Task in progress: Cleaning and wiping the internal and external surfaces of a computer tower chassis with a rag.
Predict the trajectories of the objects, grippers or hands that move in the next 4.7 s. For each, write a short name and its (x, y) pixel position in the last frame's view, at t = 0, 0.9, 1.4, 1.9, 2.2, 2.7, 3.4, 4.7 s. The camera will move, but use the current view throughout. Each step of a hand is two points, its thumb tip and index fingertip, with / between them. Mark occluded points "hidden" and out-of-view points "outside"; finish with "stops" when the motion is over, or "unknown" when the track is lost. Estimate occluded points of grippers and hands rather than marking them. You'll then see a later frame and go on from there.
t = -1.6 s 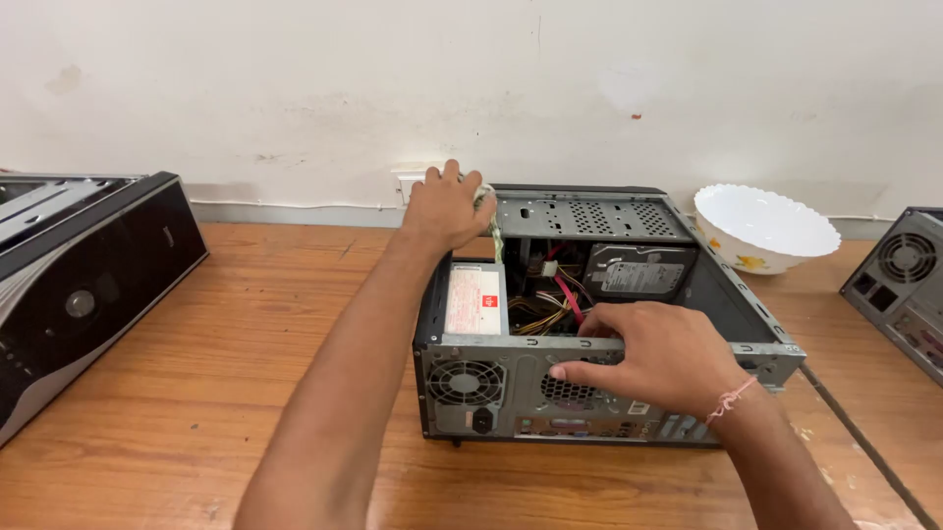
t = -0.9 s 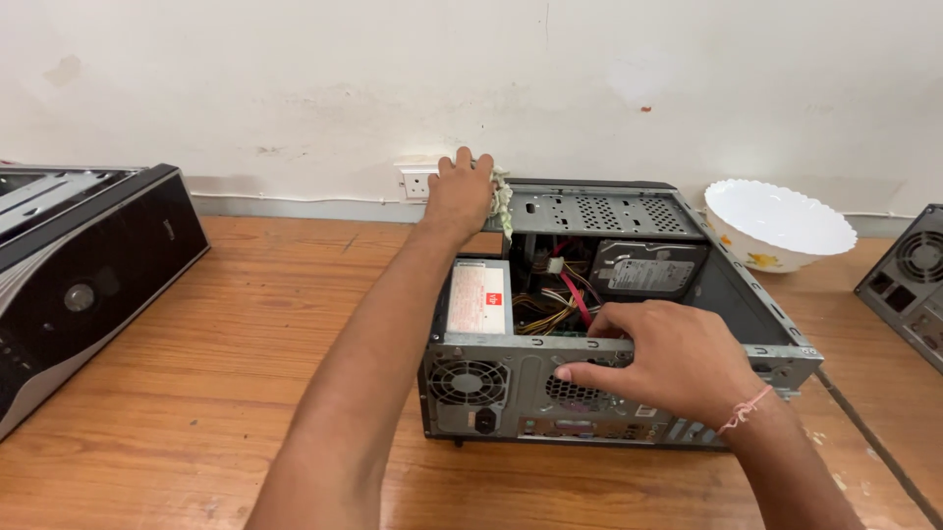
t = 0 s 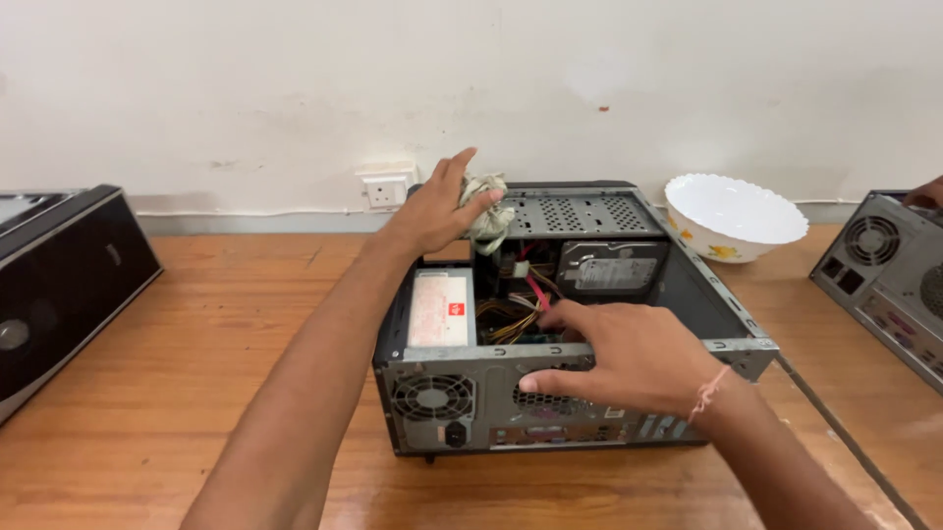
crumpled white and green rag: (486, 211) (519, 196) (555, 201) (568, 202) (579, 206) (571, 200) (557, 199) (583, 192)
left hand: (496, 193)/(470, 151) (463, 177)/(451, 170) (495, 258)/(468, 199) stops
right hand: (530, 383)/(547, 324) (523, 201)/(517, 188) (544, 212)/(560, 202) (563, 215)/(559, 195) (578, 214)/(569, 198) (564, 194)/(567, 184) (559, 205)/(551, 192) (589, 200)/(593, 177)

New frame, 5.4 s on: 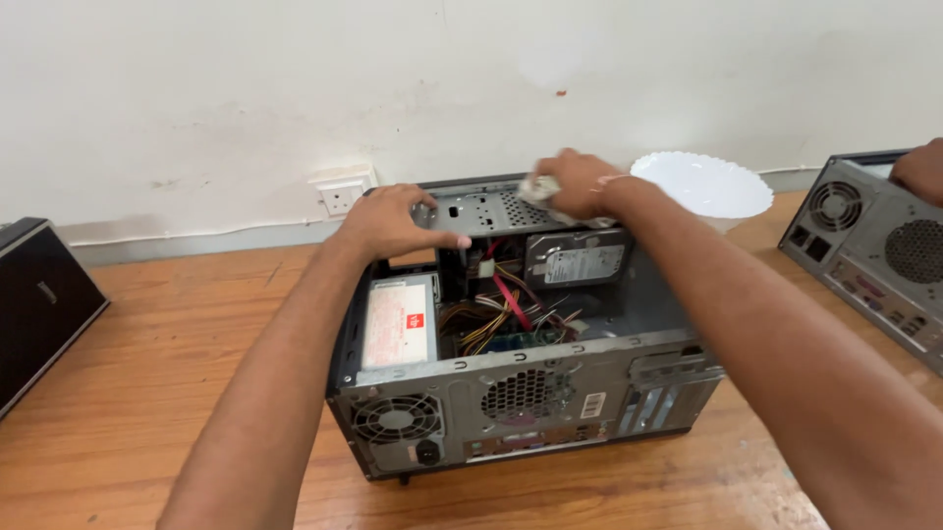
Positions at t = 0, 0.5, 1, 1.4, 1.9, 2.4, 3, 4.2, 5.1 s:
crumpled white and green rag: (541, 191) (567, 227) (594, 256) (553, 278) (546, 278) (552, 267) (539, 268) (383, 306) (429, 270)
left hand: (461, 251)/(429, 211) (465, 252)/(432, 209) (458, 229)/(430, 205) (450, 279)/(444, 209) (447, 260)/(442, 207) (448, 264)/(442, 210) (447, 261)/(441, 210) (426, 219)/(431, 208) (438, 230)/(434, 204)
right hand: (552, 206)/(537, 187) (587, 247)/(546, 219) (612, 258)/(576, 258) (569, 270)/(526, 271) (566, 269)/(528, 273) (539, 285)/(517, 287) (534, 282)/(505, 287) (383, 339)/(353, 301) (436, 296)/(419, 264)

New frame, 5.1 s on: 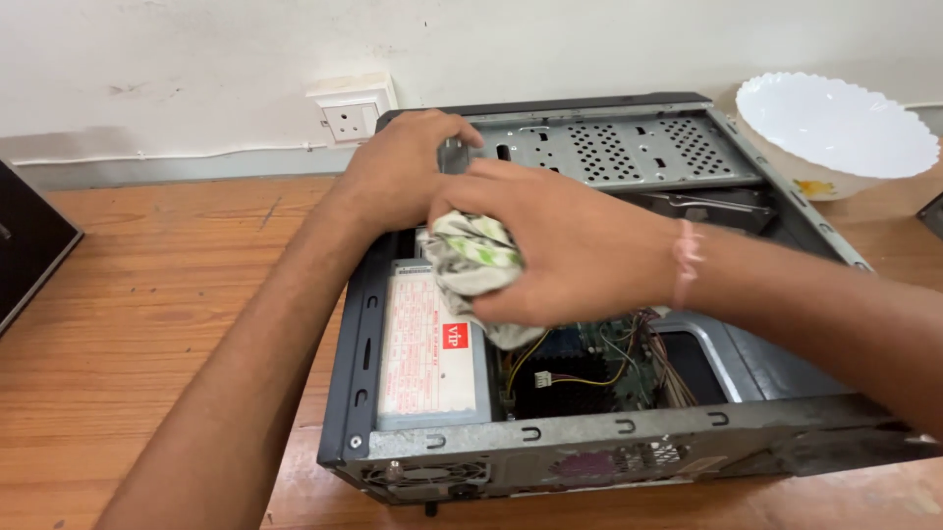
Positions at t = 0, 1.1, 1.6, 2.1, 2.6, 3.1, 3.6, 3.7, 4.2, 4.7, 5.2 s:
crumpled white and green rag: (474, 265) (679, 383) (651, 389) (638, 276) (633, 234) (600, 170) (653, 137) (650, 138) (629, 174) (634, 148) (623, 137)
left hand: (479, 184)/(472, 141) (503, 179)/(474, 149) (497, 175)/(466, 142) (497, 178)/(468, 150) (488, 178)/(464, 149) (509, 246)/(500, 197) (568, 259)/(579, 239) (589, 254)/(587, 243) (594, 212)/(580, 194) (594, 222)/(568, 210) (481, 144)/(457, 104)
right hand: (485, 308)/(457, 252) (653, 365)/(677, 396) (611, 384)/(636, 400) (660, 314)/(621, 270) (672, 240)/(629, 222) (613, 156)/(628, 133) (664, 125)/(686, 97) (665, 118)/(687, 92) (632, 187)/(625, 156) (633, 139)/(635, 108) (614, 149)/(626, 112)

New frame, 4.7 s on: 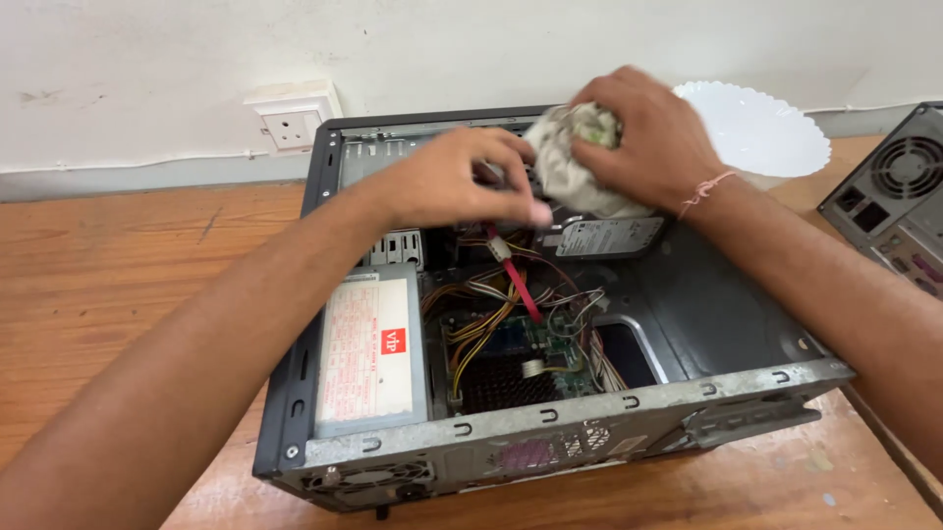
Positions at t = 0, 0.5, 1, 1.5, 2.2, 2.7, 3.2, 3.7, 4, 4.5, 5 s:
crumpled white and green rag: (575, 155) (565, 144) (566, 156) (604, 161) (641, 162) (627, 154) (602, 157) (584, 150) (479, 167) (593, 154) (514, 191)
left hand: (538, 224)/(516, 213) (433, 148)/(408, 109) (464, 177)/(419, 120) (464, 179)/(419, 119) (467, 188)/(424, 125) (461, 184)/(420, 124) (465, 189)/(453, 154) (453, 177)/(448, 154) (415, 162)/(443, 129) (435, 136)/(449, 143) (420, 163)/(441, 153)
right hand: (573, 146)/(574, 116) (557, 155)/(568, 120) (581, 176)/(566, 141) (601, 161)/(593, 142) (633, 152)/(631, 143) (625, 143)/(630, 123) (602, 158)/(599, 137) (572, 146)/(579, 133) (481, 184)/(463, 159) (588, 174)/(585, 143) (513, 211)/(490, 179)

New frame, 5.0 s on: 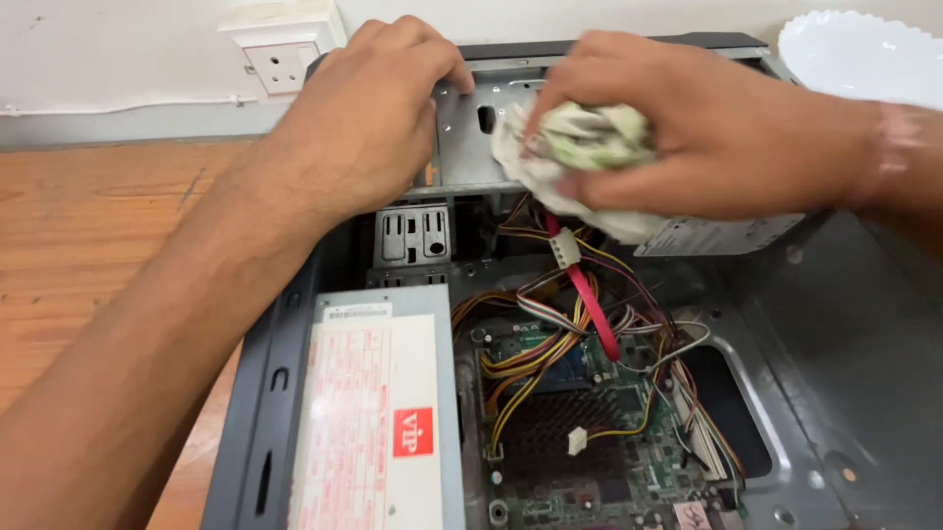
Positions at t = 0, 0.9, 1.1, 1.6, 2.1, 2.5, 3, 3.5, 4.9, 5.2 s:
crumpled white and green rag: (578, 158) (663, 209) (675, 150) (427, 118) (683, 88) (403, 118) (768, 106) outside outside hidden
open computer tower chassis with red-labelled power supply: (597, 317) (597, 317) (597, 317) (597, 317) (597, 317) (597, 317) (597, 317) (597, 317) (597, 317) (629, 407)
left hand: (422, 105)/(457, 91) (423, 102)/(424, 59) (427, 103)/(416, 62) outside/(383, 35) outside/(389, 16) outside (472, 70)/(398, 76) (441, 83)/(408, 72) outside/(495, 441) unknown
right hand: (574, 190)/(537, 134) (685, 265)/(642, 199) (672, 174)/(646, 116) (417, 145)/(407, 69) (673, 100)/(668, 64) (395, 125)/(367, 67) (767, 138)/(709, 99) outside unknown

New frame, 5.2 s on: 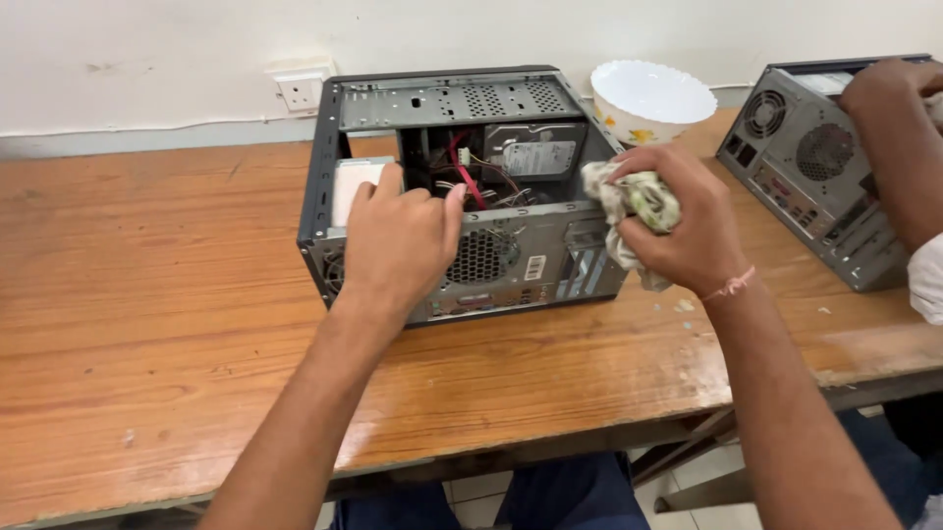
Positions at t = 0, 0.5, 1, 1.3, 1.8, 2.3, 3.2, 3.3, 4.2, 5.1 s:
crumpled white and green rag: (634, 213) (583, 287) (590, 212) (583, 240) (410, 239) (629, 196) (605, 237) (572, 239) (586, 256) (506, 302)
open computer tower chassis with red-labelled power supply: (469, 199) (433, 220) (438, 219) (485, 214) (484, 206) (462, 197) stops
left hand: (463, 192)/(430, 224) (339, 196)/(330, 212) (293, 194)/(206, 180) (329, 149)/(279, 121) (361, 110)/(335, 111) (398, 175)/(373, 140) (335, 193)/(324, 163) (337, 193)/(324, 161) (362, 203)/(321, 136) (361, 199)/(318, 134)
right hand: (626, 203)/(624, 173) (575, 274)/(566, 240) (597, 209)/(580, 185) (579, 232)/(577, 206) (387, 227)/(412, 205) (605, 190)/(631, 173) (569, 263)/(570, 235) (525, 262)/(523, 237) (579, 262)/(538, 267) (539, 297)/(486, 304)

